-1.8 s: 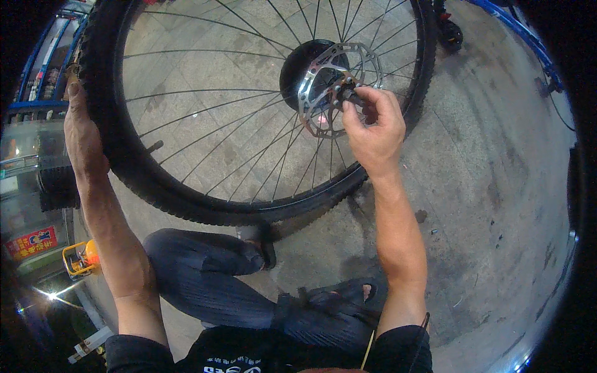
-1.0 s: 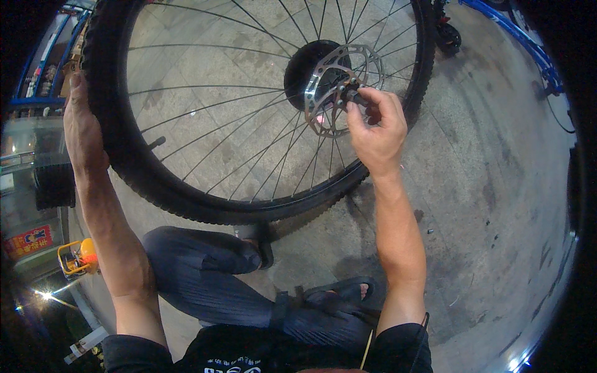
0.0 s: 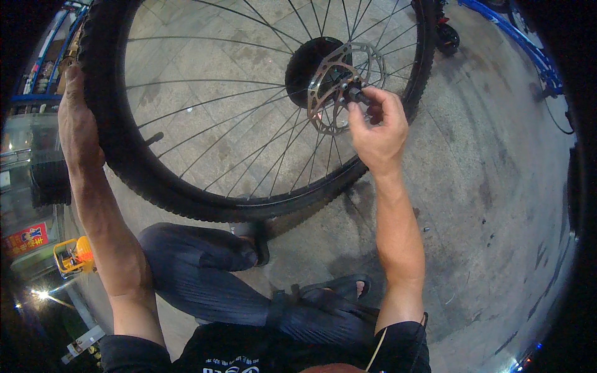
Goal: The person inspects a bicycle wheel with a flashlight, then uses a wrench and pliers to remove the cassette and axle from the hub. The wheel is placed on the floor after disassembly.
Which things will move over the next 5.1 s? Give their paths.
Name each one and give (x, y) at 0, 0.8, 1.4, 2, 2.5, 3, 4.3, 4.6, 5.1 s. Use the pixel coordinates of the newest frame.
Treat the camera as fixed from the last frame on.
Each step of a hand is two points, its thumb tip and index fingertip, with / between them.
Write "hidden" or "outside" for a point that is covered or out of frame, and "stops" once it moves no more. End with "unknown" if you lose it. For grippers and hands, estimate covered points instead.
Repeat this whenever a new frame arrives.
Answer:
bicycle wheel with black tire: (306, 75) (306, 74) (307, 74) (304, 75) (290, 75) (281, 74) stops
left hand: (69, 68)/(96, 62) (67, 69)/(92, 65) (70, 68)/(90, 61) (75, 74)/(95, 68) (86, 80)/(108, 78) (92, 82)/(111, 84) (87, 77)/(110, 77) (85, 75)/(108, 75) (87, 73)/(106, 73)
right hand: (352, 106)/(365, 92) (353, 109)/(366, 91) (347, 105)/(363, 92) (344, 100)/(352, 84) (327, 90)/(333, 76) (320, 82)/(324, 67) (330, 86)/(339, 75) (333, 86)/(342, 75) (341, 86)/(350, 80)

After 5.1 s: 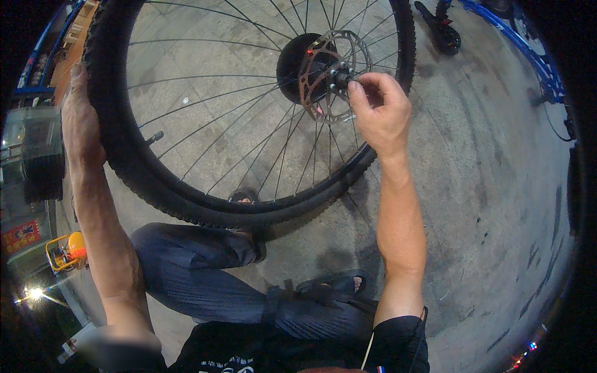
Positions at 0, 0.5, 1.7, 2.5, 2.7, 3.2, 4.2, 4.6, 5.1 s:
bicycle wheel with black tire: (298, 71) (297, 71) (414, 70) (332, 78) (342, 85) (352, 94) (358, 105) (350, 97) (335, 104)
right hand: (352, 86)/(361, 81) (371, 86)/(394, 67) (419, 316)/(523, 277) (521, 212)/(528, 174) (480, 177)/(486, 152) (455, 194)/(456, 178) (457, 219)/(445, 211) (426, 207)/(426, 209) (322, 319)/(350, 303)

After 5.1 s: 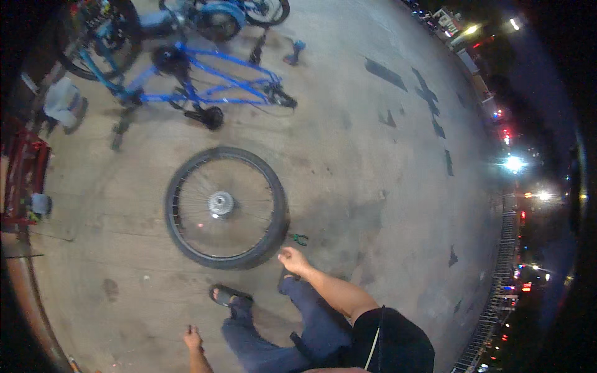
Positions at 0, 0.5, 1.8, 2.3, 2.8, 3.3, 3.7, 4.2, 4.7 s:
left hand: (192, 323)/(192, 322) (124, 369)/(128, 356) unknown
right hand: (278, 254)/(283, 248) (166, 284)/(165, 266) unknown

